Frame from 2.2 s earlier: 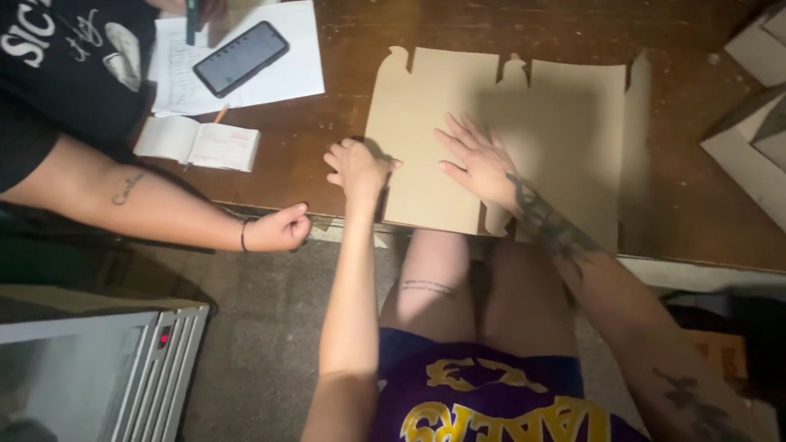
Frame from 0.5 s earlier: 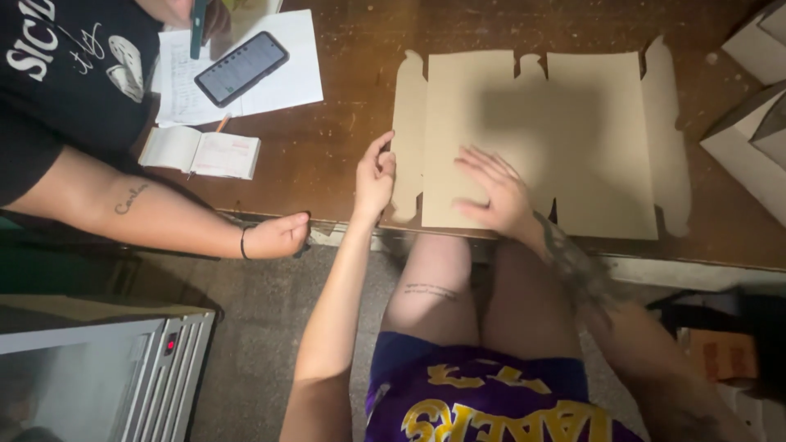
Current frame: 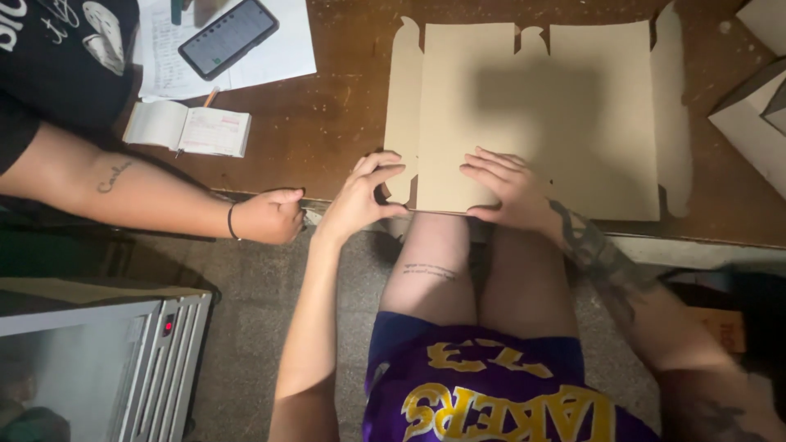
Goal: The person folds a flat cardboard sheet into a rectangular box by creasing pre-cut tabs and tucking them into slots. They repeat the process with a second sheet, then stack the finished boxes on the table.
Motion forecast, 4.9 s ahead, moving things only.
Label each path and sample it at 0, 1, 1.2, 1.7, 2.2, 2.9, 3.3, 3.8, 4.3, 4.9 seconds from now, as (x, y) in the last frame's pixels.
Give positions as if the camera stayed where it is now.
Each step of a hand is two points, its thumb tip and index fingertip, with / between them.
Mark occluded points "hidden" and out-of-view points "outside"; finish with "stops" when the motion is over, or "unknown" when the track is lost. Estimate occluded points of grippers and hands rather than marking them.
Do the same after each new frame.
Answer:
brown die-cut cardboard box blank: (534, 119) (522, 99) (525, 103) (523, 101) (529, 90) (544, 99) (476, 98) (466, 108) (471, 124) (463, 126)
left hand: (407, 217)/(404, 170) (413, 205)/(408, 174) (405, 195)/(404, 179) (400, 160)/(381, 161) (395, 150)/(378, 127) (501, 241)/(494, 234) (512, 232)/(524, 174) (522, 228)/(522, 182) (509, 227)/(513, 197) (500, 178)/(501, 142)
right hand: (465, 213)/(463, 170) (460, 155)/(466, 106) (464, 155)/(469, 127) (467, 163)/(479, 165) (579, 174)/(562, 161) (529, 228)/(539, 215) (588, 200)/(596, 165) (587, 168)/(605, 173) (534, 225)/(543, 200) (539, 179)/(548, 162)

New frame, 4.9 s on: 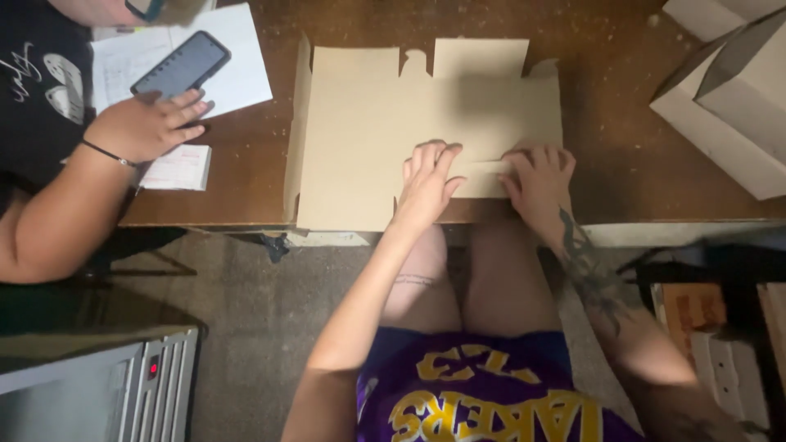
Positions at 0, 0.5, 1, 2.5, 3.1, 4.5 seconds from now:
brown die-cut cardboard box blank: (421, 133) (466, 131) (463, 128) (411, 134) (452, 123) (501, 117)
left hand: (462, 180)/(458, 145) (417, 240)/(420, 184) (466, 163)/(442, 121) (433, 155)/(429, 111) (496, 164)/(501, 149) (499, 106)/(464, 80)
right hand: (501, 176)/(507, 159) (527, 217)/(546, 208) (598, 153)/(614, 156) (420, 90)/(436, 58) (594, 143)/(637, 104) (457, 153)/(459, 153)

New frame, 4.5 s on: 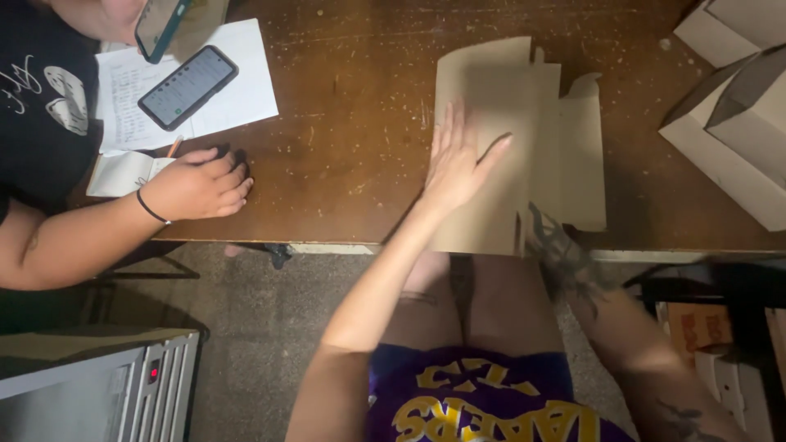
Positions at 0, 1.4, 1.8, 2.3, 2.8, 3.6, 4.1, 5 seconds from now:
brown die-cut cardboard box blank: (510, 150) (482, 172) (469, 161) (471, 154) (464, 148) (510, 144) (512, 143) (475, 125)
left hand: (507, 143)/(473, 112) (318, 250)/(299, 231) (392, 275)/(382, 228) (378, 252)/(377, 229) (375, 209)/(369, 201) (382, 247)/(380, 213) (384, 201)/(365, 201) (396, 201)/(370, 203)
right hand: (463, 181)/(466, 181) (446, 278)/(436, 219) (461, 228)/(469, 221) (453, 199)/(471, 176) (420, 202)/(434, 196) (478, 195)/(499, 188) (475, 197)/(504, 197) (505, 252)/(511, 251)

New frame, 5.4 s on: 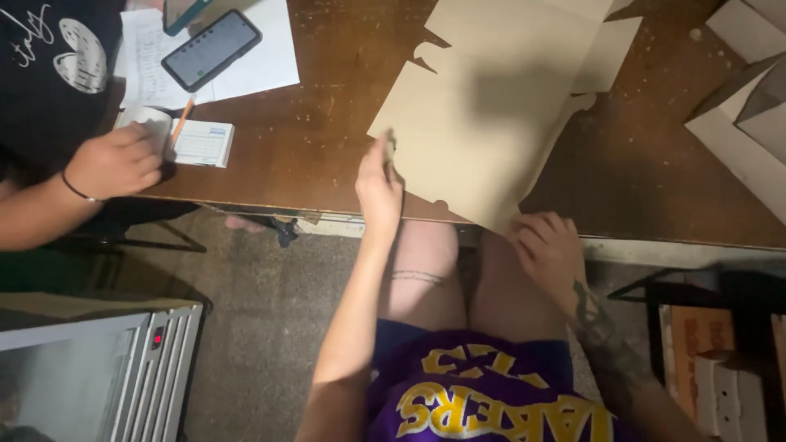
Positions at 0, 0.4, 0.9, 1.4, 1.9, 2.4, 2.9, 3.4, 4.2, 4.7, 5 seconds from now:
brown die-cut cardboard box blank: (501, 96) (496, 98) (520, 111) (487, 115) (484, 113) (486, 106) (492, 92) (506, 89) (512, 89) (520, 90) (529, 95)
left hand: (392, 163)/(386, 133) (400, 184)/(408, 163) (501, 236)/(522, 206) (506, 231)/(516, 181) (498, 239)/(519, 188) (508, 177)/(499, 174) (510, 149)/(488, 151) (487, 168)/(477, 132) (443, 140)/(435, 116) (496, 138)/(490, 128) (489, 162)/(481, 162)
right hand: (511, 240)/(516, 239) (530, 228)/(529, 228) (540, 235)/(555, 224) (595, 211)/(598, 198) (556, 237)/(548, 199) (578, 177)/(586, 185) (574, 152)/(582, 152) (608, 152)/(623, 143) (470, 143)/(487, 116) (517, 188)/(528, 162) (523, 163)/(526, 163)

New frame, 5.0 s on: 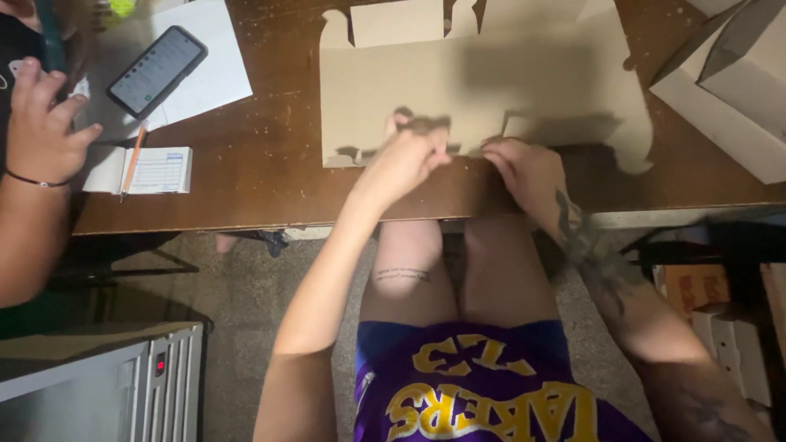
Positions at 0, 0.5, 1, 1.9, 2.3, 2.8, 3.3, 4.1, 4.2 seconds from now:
brown die-cut cardboard box blank: (481, 83) (475, 86) (480, 80) (452, 87) (456, 87) (466, 84) (425, 99) (400, 93) (400, 89)
left hand: (451, 158)/(442, 159) (436, 168)/(430, 169) (429, 154)/(424, 148) (328, 177)/(331, 175) (350, 182)/(352, 179) (382, 183)/(383, 185) (305, 163)/(303, 162) (472, 164)/(462, 168) (485, 157)/(479, 159)
right hand: (488, 153)/(490, 152) (473, 144)/(483, 139) (455, 150)/(455, 146) (386, 170)/(395, 171) (380, 162)/(393, 166) (392, 171)/(391, 164) (493, 198)/(479, 183) (491, 211)/(494, 202) (505, 170)/(508, 166)

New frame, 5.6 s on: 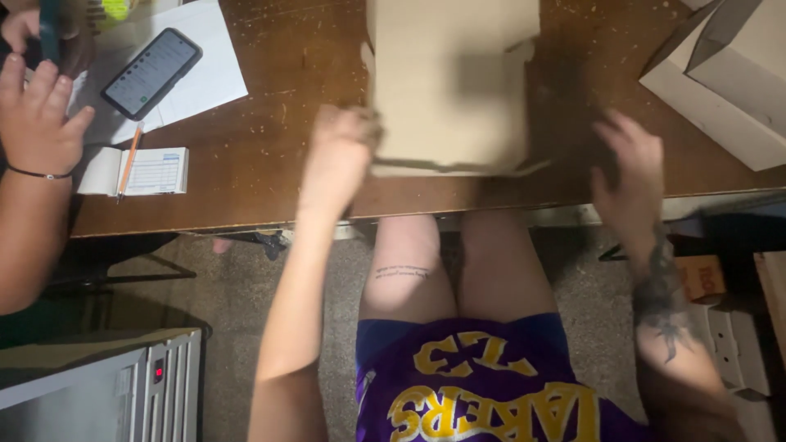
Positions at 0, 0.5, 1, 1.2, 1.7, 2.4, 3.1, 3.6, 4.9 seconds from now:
brown die-cut cardboard box blank: (452, 80) (424, 74) (437, 72) (439, 73) (444, 75) (455, 98) (441, 89) (456, 87) (457, 87)
left hand: (372, 137)/(371, 120) (385, 194)/(380, 188) (382, 168)/(374, 171) (383, 160)/(382, 159) (386, 166)/(382, 162) (348, 164)/(338, 165) (517, 163)/(514, 156) (513, 138)/(506, 151) (493, 154)/(498, 130)
right hand: (600, 165)/(598, 122) (397, 163)/(400, 147) (388, 146)/(394, 151) (394, 144)/(389, 138) (398, 147)/(394, 132) (433, 164)/(425, 158) (562, 148)/(567, 146) (590, 158)/(577, 154) (568, 154)/(578, 144)

